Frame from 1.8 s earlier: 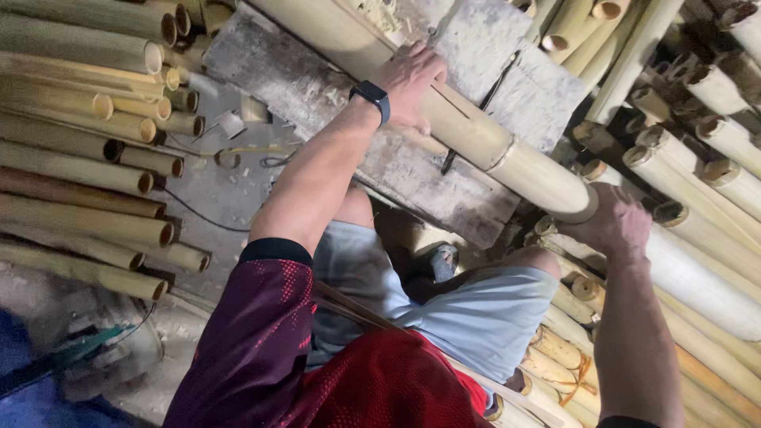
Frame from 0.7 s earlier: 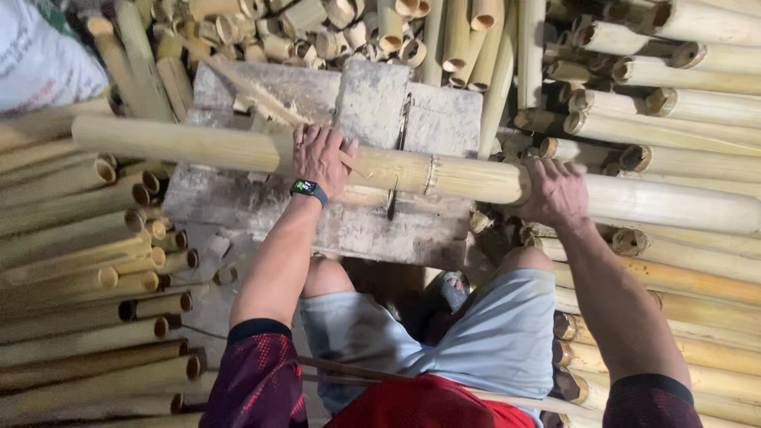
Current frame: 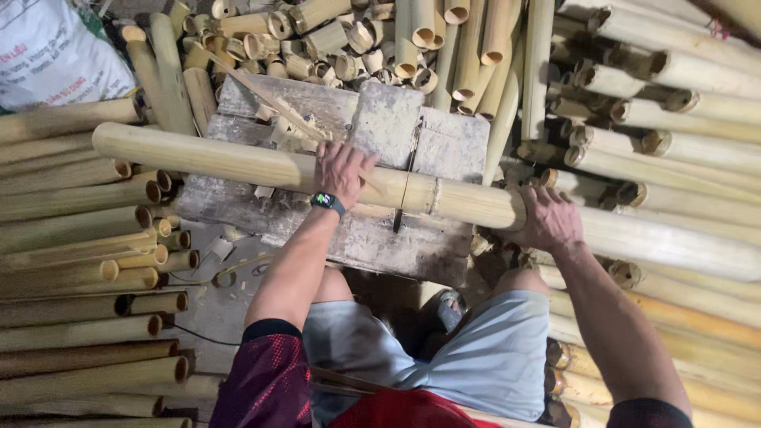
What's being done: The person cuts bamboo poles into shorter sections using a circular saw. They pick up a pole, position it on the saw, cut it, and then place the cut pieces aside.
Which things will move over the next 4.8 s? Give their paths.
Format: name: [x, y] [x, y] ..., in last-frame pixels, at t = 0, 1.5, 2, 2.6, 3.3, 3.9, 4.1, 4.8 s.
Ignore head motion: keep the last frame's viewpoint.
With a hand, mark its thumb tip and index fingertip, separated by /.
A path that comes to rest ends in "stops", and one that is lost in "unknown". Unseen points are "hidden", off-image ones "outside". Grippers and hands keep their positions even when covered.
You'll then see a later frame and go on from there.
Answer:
pale bamboo pole: [476, 204] [540, 267] [579, 271] [647, 299] [647, 299] [647, 299] [639, 307] [591, 393]
cut pale bamboo tube: hidden [248, 186] [304, 171] [506, 198] outside stops
thin bamboo measuring stick: [291, 119] [233, 166] [265, 145] [471, 195] [391, 327] [399, 368] stops
short whitish measuring stick: hidden [351, 364] [351, 364] [351, 364] [351, 364] [392, 397] [394, 387] [373, 266]
left hand: [376, 158]/[363, 158] [288, 227]/[315, 203] [333, 240]/[369, 218] [471, 307]/[500, 317] [505, 357]/[508, 340] [513, 292]/[520, 281] [474, 251]/[498, 213] [348, 308]/[362, 261]
right hand: [499, 238]/[523, 186] [524, 296]/[549, 250] [532, 265]/[547, 232] [465, 369]/[471, 297] [606, 152]/[623, 133] outside outside [557, 332]/[560, 315]

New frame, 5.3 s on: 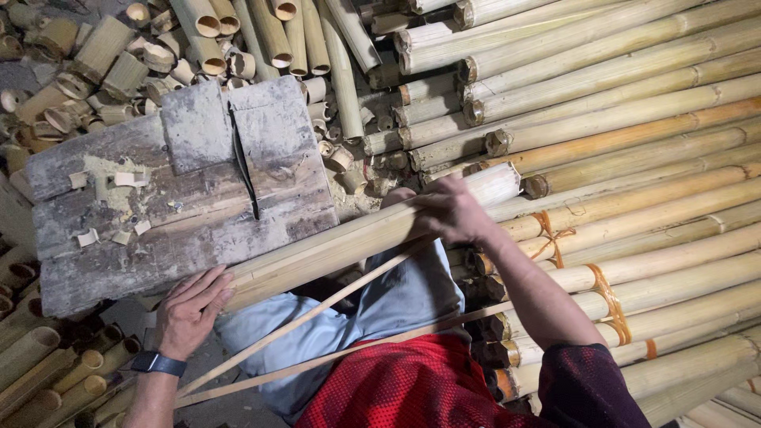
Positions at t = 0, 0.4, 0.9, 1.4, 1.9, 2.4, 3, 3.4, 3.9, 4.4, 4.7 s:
pale bamboo pole: [357, 238] [337, 248] [342, 205] [351, 176] [347, 168] [353, 165] [354, 163] [353, 170] [350, 199] [378, 242] [353, 238]
short whitish measuring stick: [339, 247] [344, 229] hidden hidden hidden hidden hidden hidden hidden hidden hidden
short bamboo node offcut: hidden hidden hidden hidden hidden hidden hidden hidden [240, 214] [233, 284] [61, 142]
left hand: [228, 294]/[228, 276] [238, 304]/[211, 250] [359, 223]/[337, 188] [364, 196]/[341, 162] [353, 188]/[337, 158] [353, 188]/[331, 147] [352, 182]/[335, 146] [362, 192]/[336, 151] [313, 188]/[284, 173] [240, 256]/[234, 237] [139, 192]/[66, 183]
right hand: [419, 227]/[410, 203] [410, 241]/[394, 206] [418, 199]/[404, 160] [425, 183]/[408, 139] [425, 181]/[415, 124] [438, 173]/[428, 124] [430, 174]/[423, 130] [431, 177]/[426, 135] [434, 190]/[428, 148] [432, 231]/[420, 191] [414, 232]/[410, 187]

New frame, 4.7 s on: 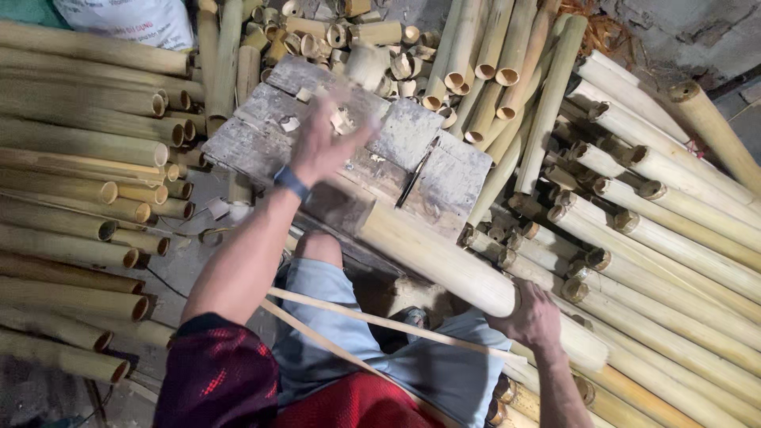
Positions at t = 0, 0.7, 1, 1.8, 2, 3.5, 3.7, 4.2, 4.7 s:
pale bamboo pole: [482, 285] [468, 280] [475, 279] [716, 269] [655, 188] [516, 263] [521, 261] [524, 256] [522, 255]
left hand: [372, 130]/[335, 87] [400, 235]/[380, 208] [385, 225]/[375, 214] [451, 230]/[446, 209] [510, 247]/[508, 196] [466, 258]/[478, 219] [467, 257]/[481, 215] [475, 258]/[485, 221] [470, 255]/[479, 217]
right hand: [488, 315]/[514, 281] [492, 295]/[498, 274] [488, 303]/[500, 286] [628, 257]/[639, 256] [598, 253]/[635, 222] [530, 298]/[549, 261] [535, 297]/[553, 256] [539, 295]/[562, 254] [537, 291]/[559, 253]

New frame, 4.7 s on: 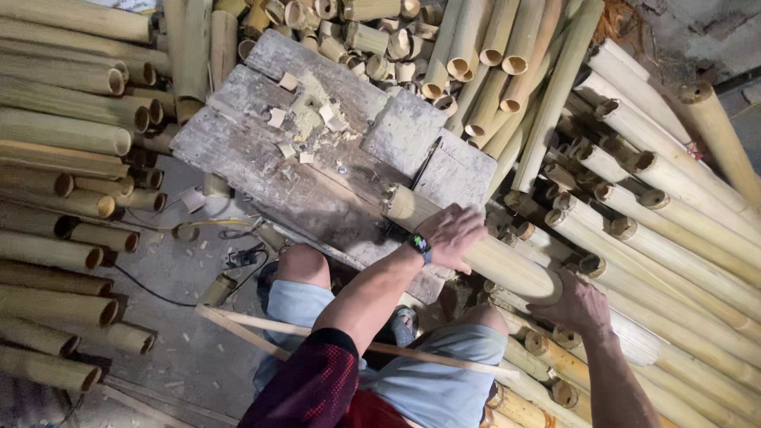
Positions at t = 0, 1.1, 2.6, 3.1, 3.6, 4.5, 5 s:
pale bamboo pole: [518, 273] [519, 275] [588, 355] [467, 235] [218, 61] hidden hidden
thin bamboo measuring stick: [371, 346] [371, 346] [371, 346] [371, 346] [371, 346] outside outside
short whitish measuring stick: hidden hidden hidden hidden [535, 243] [546, 370] [513, 335]
long tan bamboo strip: [256, 340] [256, 340] [256, 340] [256, 340] [256, 340] outside hidden
left hand: [465, 271]/[476, 231] [465, 271]/[479, 223] [472, 197]/[478, 202] [479, 410]/[468, 347] [238, 113]/[219, 100] [347, 419]/[367, 397] unknown
right hand: [530, 311]/[555, 270] [524, 307]/[549, 270] [560, 408]/[574, 392] [468, 289]/[476, 266] [507, 313]/[503, 321] [545, 419]/[538, 423] [522, 350]/[539, 356]

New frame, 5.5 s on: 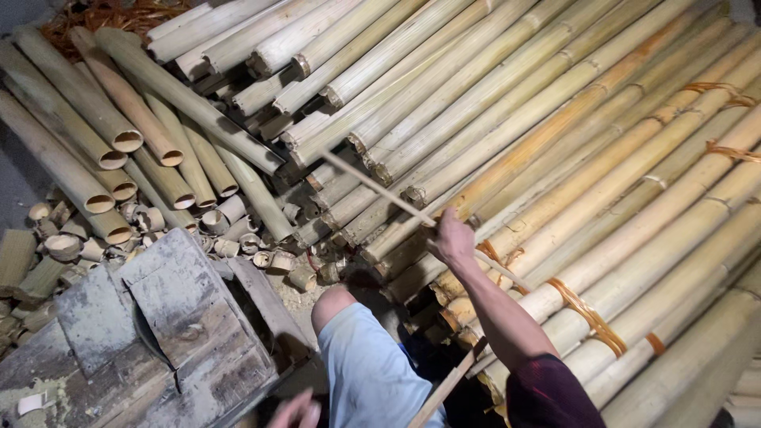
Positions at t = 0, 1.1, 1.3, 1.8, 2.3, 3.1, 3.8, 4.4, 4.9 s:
orange-yellow bamboo pole: [577, 119] outside [188, 422] [252, 387] [244, 405] [273, 393] [374, 243] [376, 212] [376, 201]
thin bamboo measuring stick: [446, 386] [446, 386] [446, 386] outside outside [205, 388] [292, 277] [346, 207] [344, 199]
short whitish measuring stick: [426, 219] [365, 343] outside outside stops
right hand: [431, 230]/[447, 217] [367, 368]/[379, 337] outside outside outside [286, 385]/[253, 357] [377, 272]/[349, 239] [377, 247]/[352, 209] [372, 234]/[361, 202]

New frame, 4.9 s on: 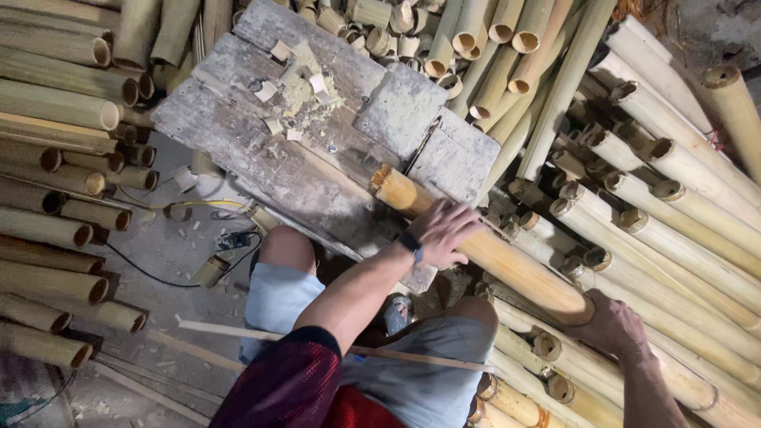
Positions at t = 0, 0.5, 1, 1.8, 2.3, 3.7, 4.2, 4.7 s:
orange-yellow bamboo pole: [583, 311] [581, 299] [578, 300] [570, 342] [551, 368] [559, 356] [505, 308] [438, 280]
thin bamboo measuring stick: [529, 252] hidden hidden hidden [503, 319] hidden hidden [236, 155]
short whitish measuring stick: [345, 348] [345, 348] [345, 348] [345, 348] [345, 348] [299, 334] [366, 399] [366, 399]
short orange bamboo offcut: hidden hidden hidden [378, 196] [352, 86] hidden hidden hidden
left hand: [465, 261]/[482, 218] [459, 257]/[475, 221] [459, 257]/[475, 218] [393, 208]/[374, 187] [355, 144]/[345, 124] [382, 337]/[353, 295] [441, 410]/[466, 379] [352, 248]/[377, 215]
right hand: [564, 327]/[584, 303] [564, 320]/[585, 291] [562, 327]/[582, 296] [548, 357]/[567, 321] [512, 373]/[531, 343] [553, 373]/[576, 344] [489, 322]/[510, 290] [488, 342]/[514, 289]

